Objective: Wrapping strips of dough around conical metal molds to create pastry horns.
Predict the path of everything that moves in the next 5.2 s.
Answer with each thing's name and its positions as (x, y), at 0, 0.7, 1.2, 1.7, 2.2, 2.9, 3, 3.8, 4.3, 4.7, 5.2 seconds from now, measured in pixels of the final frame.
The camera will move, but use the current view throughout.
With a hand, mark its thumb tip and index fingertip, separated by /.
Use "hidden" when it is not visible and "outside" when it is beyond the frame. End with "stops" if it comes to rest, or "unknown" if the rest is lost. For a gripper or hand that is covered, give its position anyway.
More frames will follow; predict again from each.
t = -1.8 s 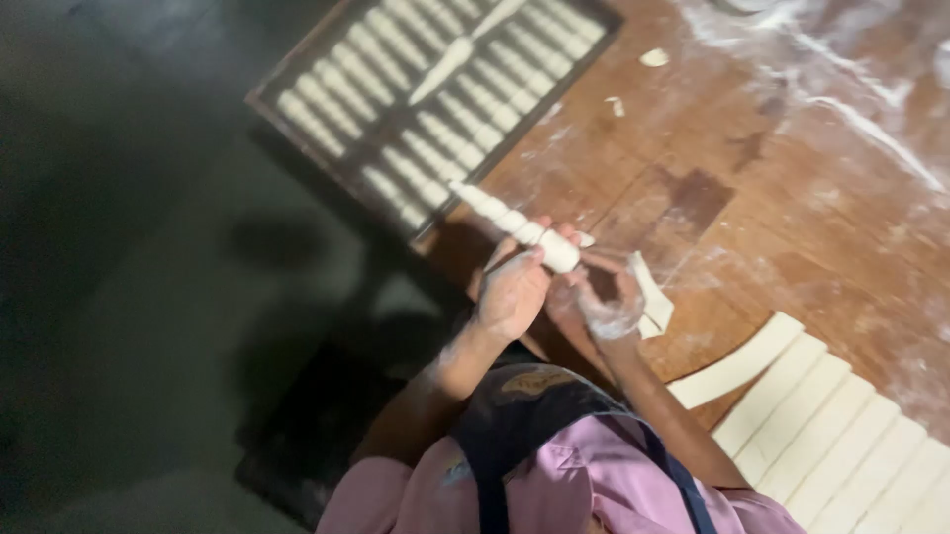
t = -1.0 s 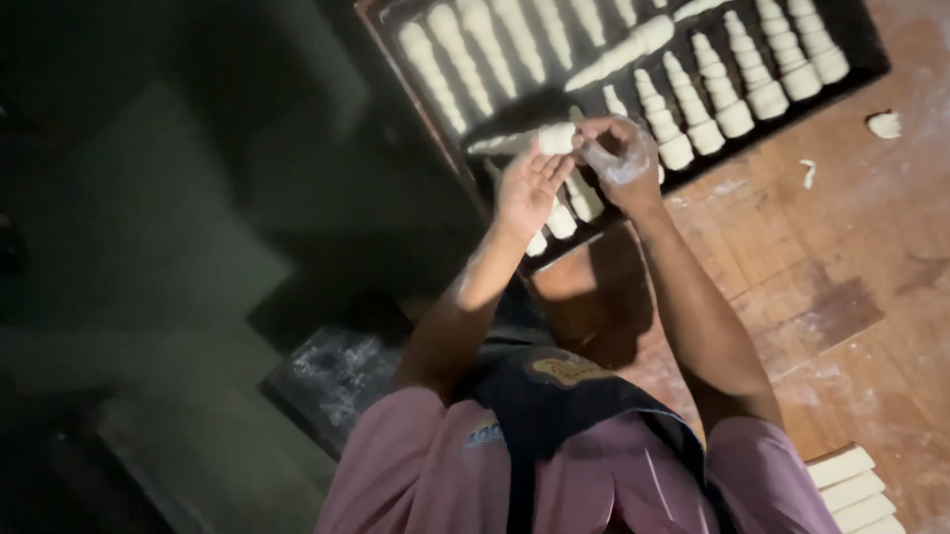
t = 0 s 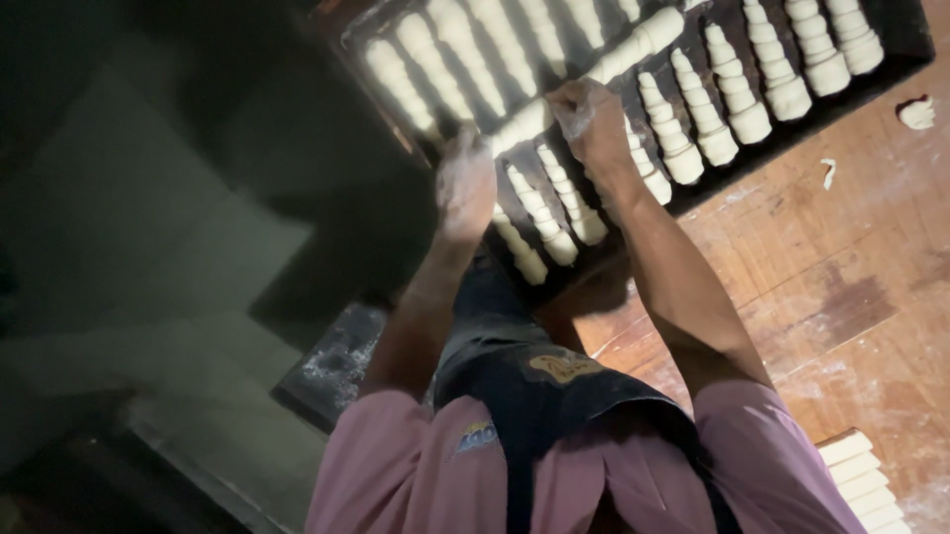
dough-wrapped cone mold: (514, 131) outside outside outside outside hidden hidden hidden hidden hidden hidden
black tray full of pastry horns: (626, 67) (612, 73) outside outside outside hidden hidden outside stops
flour-dusted black baking tray: (338, 363) (338, 363) (338, 363) (338, 363) (338, 363) (338, 363) (338, 363) (235, 380) (254, 398) (230, 423) (318, 105)
left hand: (480, 158)/(479, 143) (448, 200)/(440, 197) (543, 83)/(531, 77) outside outside (409, 287)/(402, 275) (397, 324)/(387, 310) (372, 297)/(369, 296) (342, 344)/(334, 339) (224, 405)/(199, 431) (375, 228)/(350, 211)
right hand: (555, 100)/(552, 93) (688, 288)/(692, 286) (615, 273)/(628, 268) (594, 259)/(614, 251) (590, 253)/(608, 243) (619, 245)/(623, 254) (628, 255)/(635, 261) (580, 256)/(570, 265) (510, 222)/(514, 227) (508, 207)/(513, 199) (382, 203)/(428, 148)

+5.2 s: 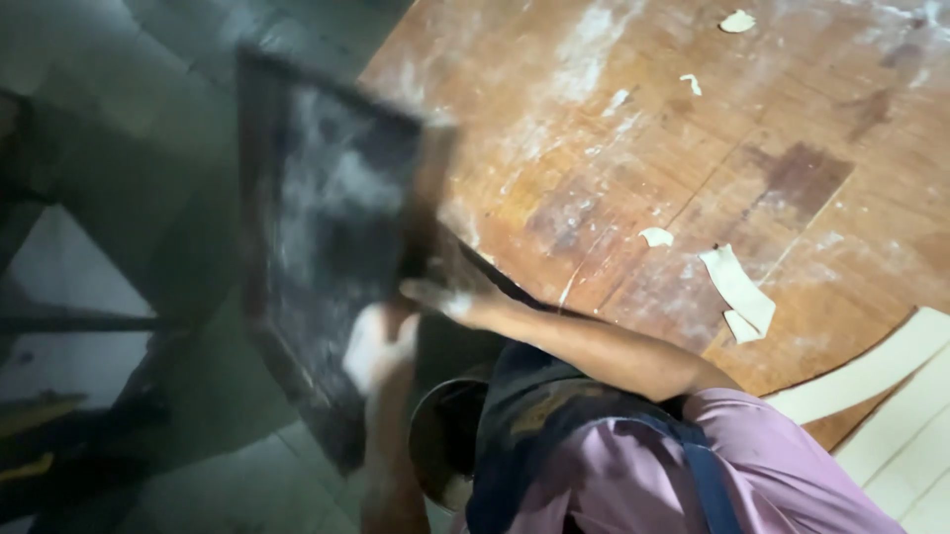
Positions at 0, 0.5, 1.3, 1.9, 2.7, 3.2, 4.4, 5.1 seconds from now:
flour-dusted black baking tray: (338, 245) (411, 141) (383, 120) (383, 120) (405, 33) (365, 50) stops
conical metal mold: hidden hidden hidden hidden hidden hidden (720, 181) (568, 256)
long strip of dough: (868, 374) (868, 374) (868, 374) (868, 374) (868, 374) (868, 374) (868, 374) (746, 277)
left hand: (417, 312)/(395, 308) (479, 224)/(483, 216) (474, 115)/(450, 58) (448, 64)/(422, 15) (570, 205)/(567, 165) (682, 193)/(678, 166) (625, 138)/(620, 131) (593, 262)/(593, 263)
right hand: (409, 289)/(425, 236) (510, 183)/(514, 183) (528, 147)/(537, 141) (524, 152)/(532, 143) (618, 256)/(618, 249) (891, 308)/(893, 309) (707, 238)/(709, 226) (667, 341)/(662, 321)

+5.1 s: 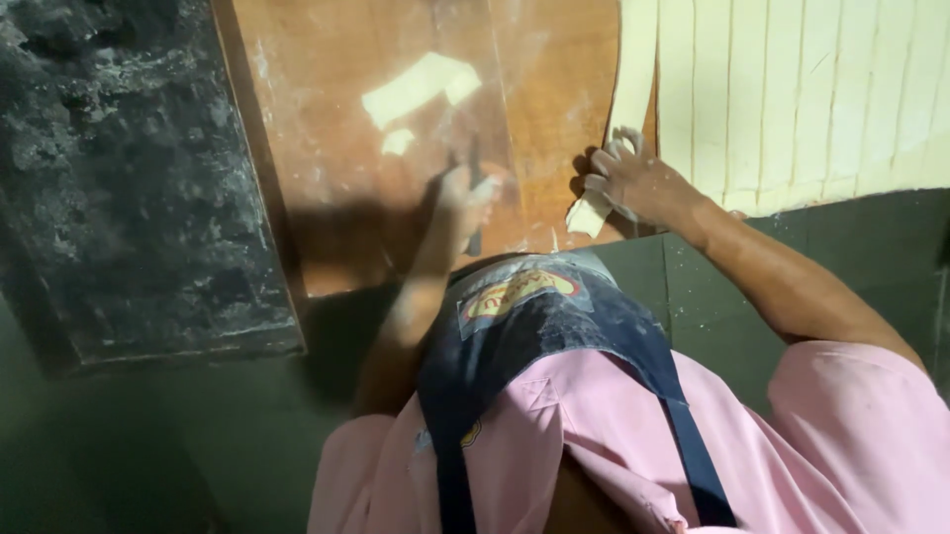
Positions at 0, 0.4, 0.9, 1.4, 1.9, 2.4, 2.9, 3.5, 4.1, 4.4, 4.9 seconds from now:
conical metal mold: (473, 193) (501, 215) (488, 230) (488, 241) (488, 253) (464, 258) (463, 247) (458, 244) (482, 241) (494, 240) (513, 238)
long strip of dough: (632, 89) (595, 157) (556, 201) (662, 175) (693, 205) (700, 238) (664, 251) (659, 255) (664, 259) (664, 262) (683, 259)
left hand: (497, 181)/(498, 180) (534, 244)/(536, 228) (515, 249)/(521, 235) (396, 249)/(389, 231) (492, 251)/(499, 235) (494, 251)/(492, 246) (495, 245)/(491, 232) (497, 249)/(493, 235) (496, 241)/(499, 219) (513, 234)/(520, 228) (541, 253)/(506, 242)
right hand: (605, 197)/(590, 183) (555, 231)/(550, 209) (547, 220)/(543, 213) outside (647, 173)/(641, 137) (559, 251)/(541, 224) (525, 260)/(513, 240) (521, 262)/(518, 242) (524, 228)/(519, 223) (514, 234)/(521, 228) (550, 194)/(557, 189)

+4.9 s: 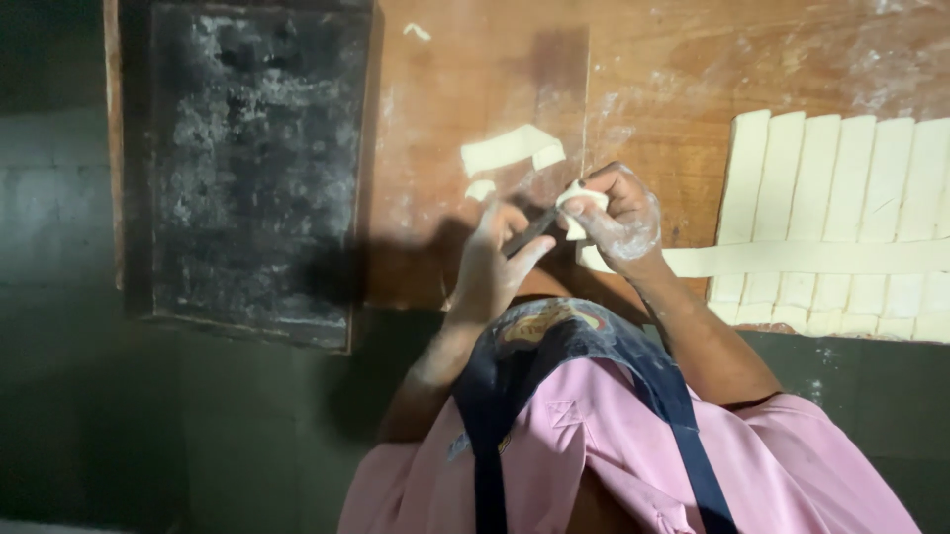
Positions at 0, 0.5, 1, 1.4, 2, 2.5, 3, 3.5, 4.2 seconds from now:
conical metal mold: (534, 230) (564, 228) (566, 249) (545, 206) (561, 178) (588, 133) (605, 127) (610, 122) (627, 121)
long strip of dough: (683, 261) (684, 257) (593, 208) (562, 157) (581, 144) (605, 106) (617, 112) (614, 115) (627, 121)
left hand: (556, 240)/(527, 229) (553, 261)/(553, 272) (535, 273)/(563, 294) (518, 252)/(537, 260) (514, 245)/(546, 258) (522, 218)/(567, 220) (537, 220)/(537, 199) (528, 207)/(566, 222) (531, 207)/(541, 184)
right hand: (572, 199)/(579, 197) (563, 226)/(568, 197) (560, 270)/(548, 229) (518, 232)/(517, 200) (537, 207)/(537, 164) (547, 183)/(543, 143) (555, 162)/(560, 132) (553, 200)/(550, 156) (570, 197)/(561, 153)

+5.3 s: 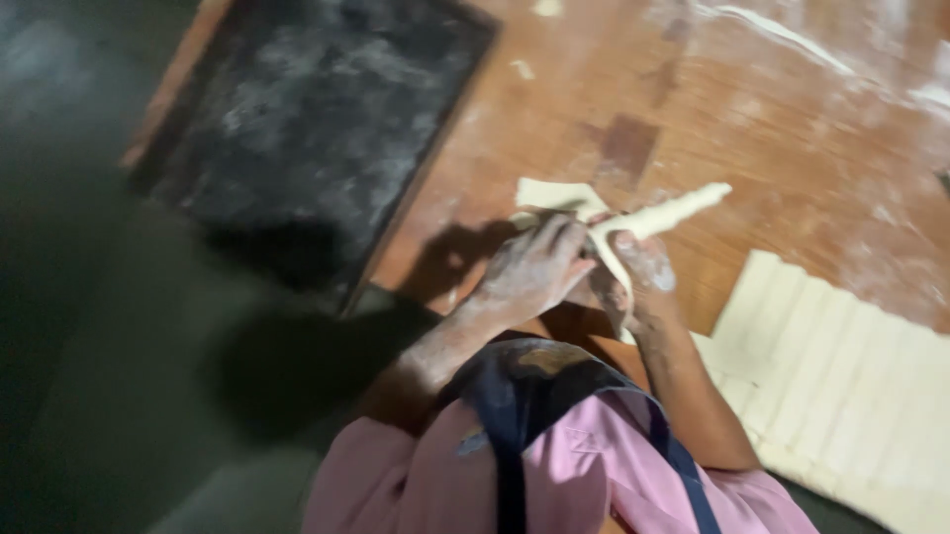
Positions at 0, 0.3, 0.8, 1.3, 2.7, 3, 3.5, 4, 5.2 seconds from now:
conical metal mold: (656, 217) (658, 218) (607, 271) (576, 265) (506, 176) (517, 157) (510, 160) (466, 111) (494, 0)
long strip of dough: (656, 217) (658, 218) (607, 271) (576, 265) (506, 176) (517, 157) (510, 160) (466, 111) (494, 0)
left hand: (603, 266)/(585, 230) (590, 277)/(585, 242) (548, 314)/(559, 311) (566, 312)/(568, 287) (541, 234)/(547, 198) (557, 210)/(544, 166) (490, 145)/(485, 123) (436, 95)/(411, 85) (448, 78)/(434, 68)
right hand: (627, 237)/(599, 226) (638, 234)/(625, 250) (603, 284)/(590, 272) (588, 324)/(586, 310) (569, 213)/(560, 194) (555, 227)/(578, 212) (569, 217)/(574, 209) (526, 147)/(534, 133) (679, 127)/(684, 115)

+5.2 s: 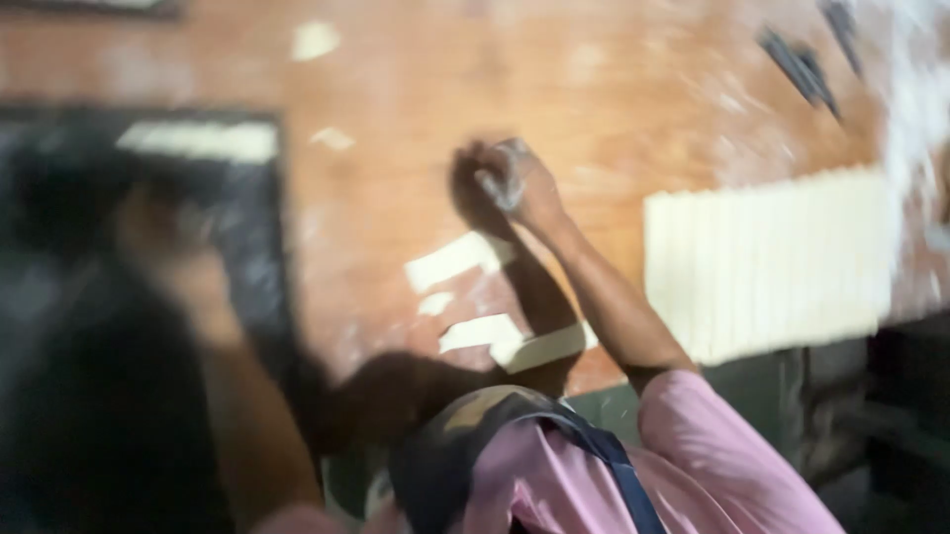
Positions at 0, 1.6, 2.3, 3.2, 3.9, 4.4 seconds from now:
conical metal mold: (788, 65) (333, 368) hidden (469, 457) (492, 434) (495, 421)
shorter strip of dough: (534, 347) (525, 352) (542, 385) (483, 358) (506, 340) (512, 332)
left hand: (189, 208)/(159, 198) (338, 380)/(318, 356) (436, 406)/(428, 393) (480, 483)/(471, 458) (454, 489)/(458, 477) (467, 512)/(463, 484)
right hand: (490, 173)/(489, 155) (416, 327)/(412, 327) (447, 392)/(451, 372) (480, 444)/(480, 429) (487, 448)/(478, 412) (471, 420)/(470, 394)

